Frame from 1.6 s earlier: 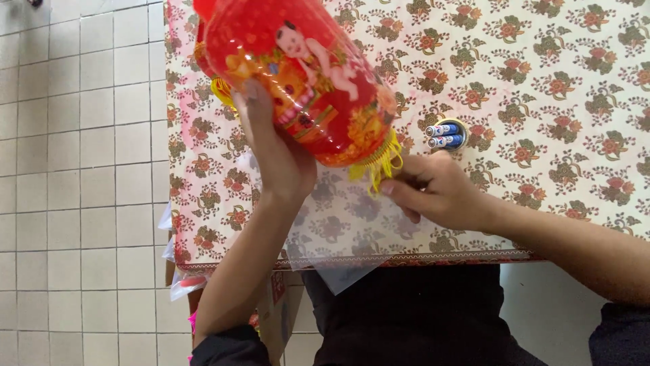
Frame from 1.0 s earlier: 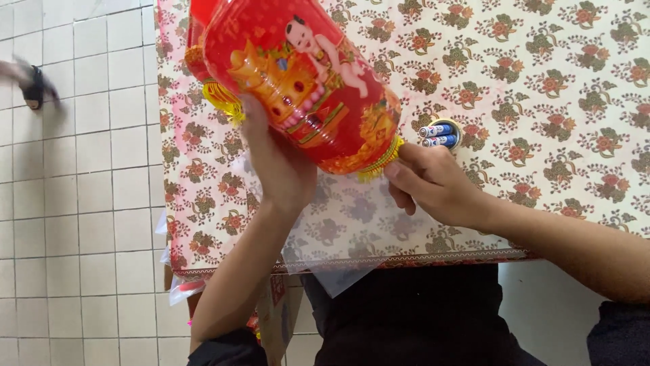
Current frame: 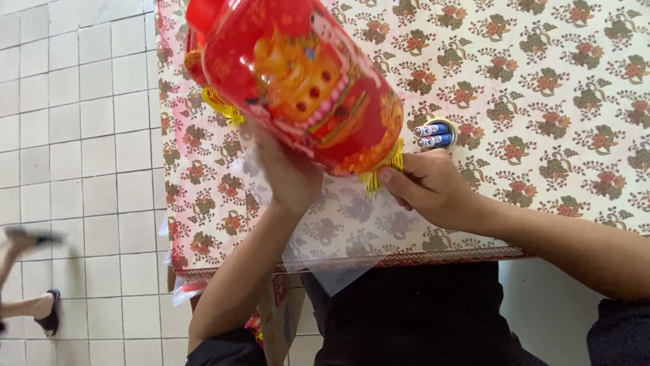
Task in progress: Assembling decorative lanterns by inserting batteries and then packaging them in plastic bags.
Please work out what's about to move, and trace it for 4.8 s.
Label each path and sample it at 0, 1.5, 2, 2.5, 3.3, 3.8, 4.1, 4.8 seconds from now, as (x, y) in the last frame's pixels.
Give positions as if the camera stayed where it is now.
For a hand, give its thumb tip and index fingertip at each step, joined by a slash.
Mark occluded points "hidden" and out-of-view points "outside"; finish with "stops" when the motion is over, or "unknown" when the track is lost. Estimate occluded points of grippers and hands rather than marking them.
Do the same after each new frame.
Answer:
red lantern with yellow tassel and handle: (303, 81) (296, 87) (284, 89) (302, 100) (272, 146) (274, 143) (305, 148) (285, 104)
left hand: (257, 125)/(262, 70) (252, 133)/(260, 76) (234, 130)/(256, 71) (252, 150)/(294, 84) (248, 139)/(268, 102) (272, 143)/(288, 110) (289, 135)/(306, 105) (284, 147)/(296, 119)
right hand: (382, 170)/(398, 198) (364, 195)/(382, 188) (362, 198)/(378, 202) (365, 192)/(372, 192) (339, 85)/(349, 38) (428, 36)/(389, 69) (510, 7)/(452, 102) (412, 26)/(366, 28)

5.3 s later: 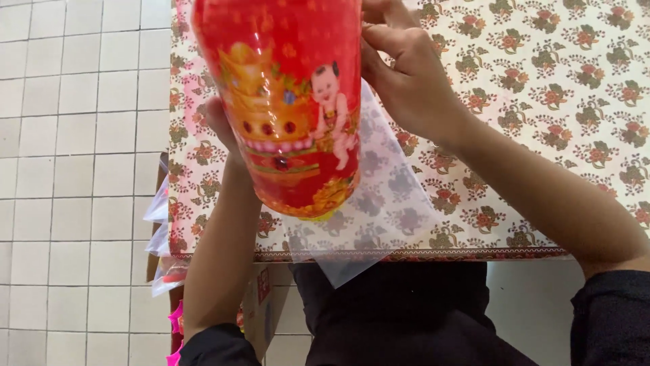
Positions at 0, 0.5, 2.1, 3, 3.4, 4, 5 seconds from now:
red lantern with yellow tassel and handle: (286, 102) (267, 109) (311, 82) (145, 55) (284, 67) (325, 123) (360, 153)
clear plastic bag: (366, 198) (366, 198) (331, 187) (452, 55) (474, 36) (469, 67) (470, 103)
left hand: (269, 120)/(286, 82) (273, 121)/(289, 81) (351, 113)/(287, 33) (254, 74)/(52, 59) (313, 130)/(229, 22) (325, 188)/(298, 68) (368, 137)/(348, 101)
right hand: (344, 42)/(325, 34) (396, 159)/(389, 124) (349, 216)/(334, 216) (588, 27)/outside outside/(500, 1) (480, 84)/(489, 54) (411, 169)/(407, 152)

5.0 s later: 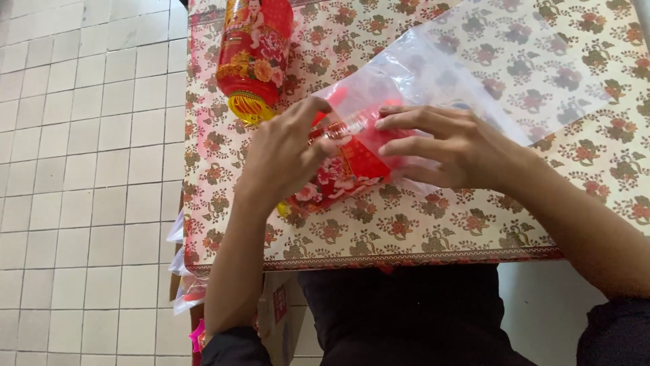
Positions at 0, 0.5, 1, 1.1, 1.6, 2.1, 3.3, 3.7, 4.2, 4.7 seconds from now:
red lantern with yellow tassel and handle: (340, 158) (334, 149) (335, 143) (337, 143) (341, 144) (336, 140) (346, 140) (354, 149) (354, 149) (384, 114)
clear plastic bag: (427, 107) (420, 87) (431, 80) (435, 76) (454, 76) (425, 93) (395, 98) (390, 104) (391, 106) (393, 91)
left hand: (339, 141)/(331, 116) (336, 160)/(327, 105) (333, 154)/(316, 105) (334, 155)/(316, 106) (340, 155)/(321, 107) (335, 162)/(322, 100) (294, 92)/(318, 98) (307, 147)/(329, 95) (309, 202)/(322, 98) (330, 154)/(315, 144)
right hand: (392, 171)/(383, 155) (405, 150)/(384, 137) (441, 128)/(413, 95) (445, 134)/(443, 115) (458, 138)/(449, 124) (377, 167)/(386, 166) (363, 185)/(353, 142) (377, 203)/(357, 152) (384, 199)/(364, 136) (363, 181)/(361, 152)

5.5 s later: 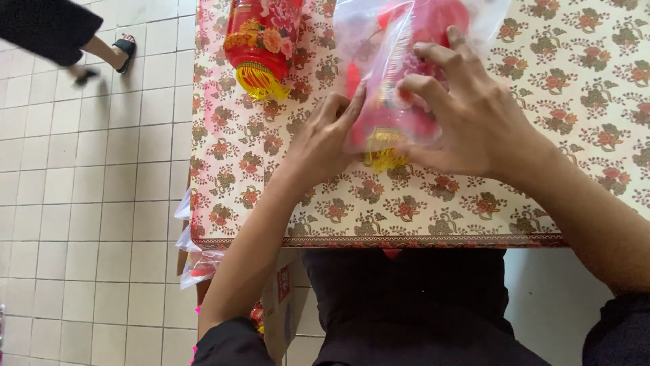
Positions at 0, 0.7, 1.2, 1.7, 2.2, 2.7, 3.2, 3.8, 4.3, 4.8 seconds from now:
red lantern with yellow tassel and handle: (411, 71) (414, 31) (410, 35) (428, 29) (413, 33) (413, 33) (413, 33) (437, 33) (426, 42) (413, 36)
clear plastic bag: (411, 66) (402, 60) (406, 62) (406, 59) (397, 57) (406, 71) (427, 88) (426, 90) (432, 98) (418, 57)
left hand: (367, 158)/(363, 87) (346, 121)/(352, 73) (351, 100)/(349, 108) (337, 98)/(337, 85) (324, 140)/(339, 119) (343, 162)/(341, 140) (359, 202)/(353, 161) (325, 118)/(319, 138) (351, 123)/(348, 128) (336, 110)/(344, 126)
right hand: (397, 153)/(408, 85) (419, 99)/(430, 60) (414, 66)/(435, 54) (435, 82)/(438, 53) (481, 132)/(432, 99) (477, 192)/(486, 153) (487, 129)/(511, 124) (514, 93)/(515, 97) (502, 104)/(505, 97) (535, 87)/(514, 113)

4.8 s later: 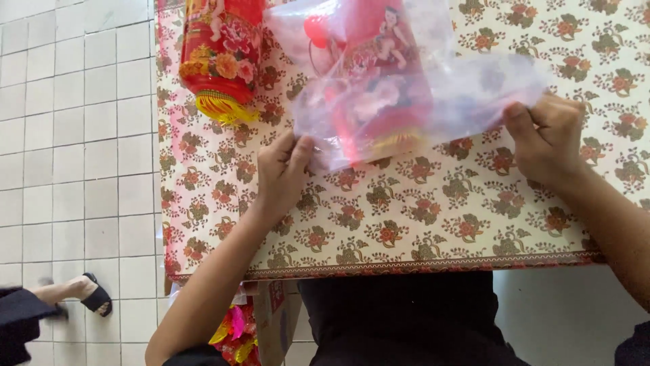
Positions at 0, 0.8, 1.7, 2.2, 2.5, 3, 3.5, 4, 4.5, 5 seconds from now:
red lantern with yellow tassel and handle: (378, 71) (386, 74) (392, 113) (397, 146) (376, 183) (376, 183) (368, 175) (367, 177) (370, 180) (391, 186)
clear plastic bag: (391, 76) (394, 78) (400, 114) (406, 150) (386, 182) (385, 188) (381, 180) (385, 180) (382, 179) (397, 188)
left hand: (307, 138)/(317, 153) (345, 156)/(346, 123) unknown
right hand: (514, 107)/(494, 129) (457, 161)/(473, 98) unknown

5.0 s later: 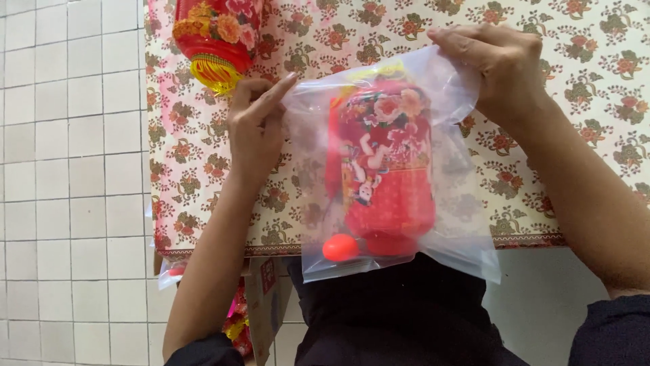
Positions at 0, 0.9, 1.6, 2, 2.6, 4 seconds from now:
red lantern with yellow tassel and handle: (388, 165) (382, 167) (373, 171) (374, 169) (378, 168) (392, 175)
clear plastic bag: (394, 168) (388, 165) (381, 169) (381, 170) (385, 168) (397, 177)
left hand: (275, 100)/(288, 78) (266, 88)/(277, 109) (266, 86)/(255, 78) (258, 84)/(262, 121) (280, 96)/(290, 121) (330, 155)/(295, 101)
right hand: (432, 58)/(431, 37) (437, 53)/(438, 37) (451, 59)/(435, 33) (435, 72)/(431, 48) (436, 56)/(444, 22) (449, 163)/(472, 93)

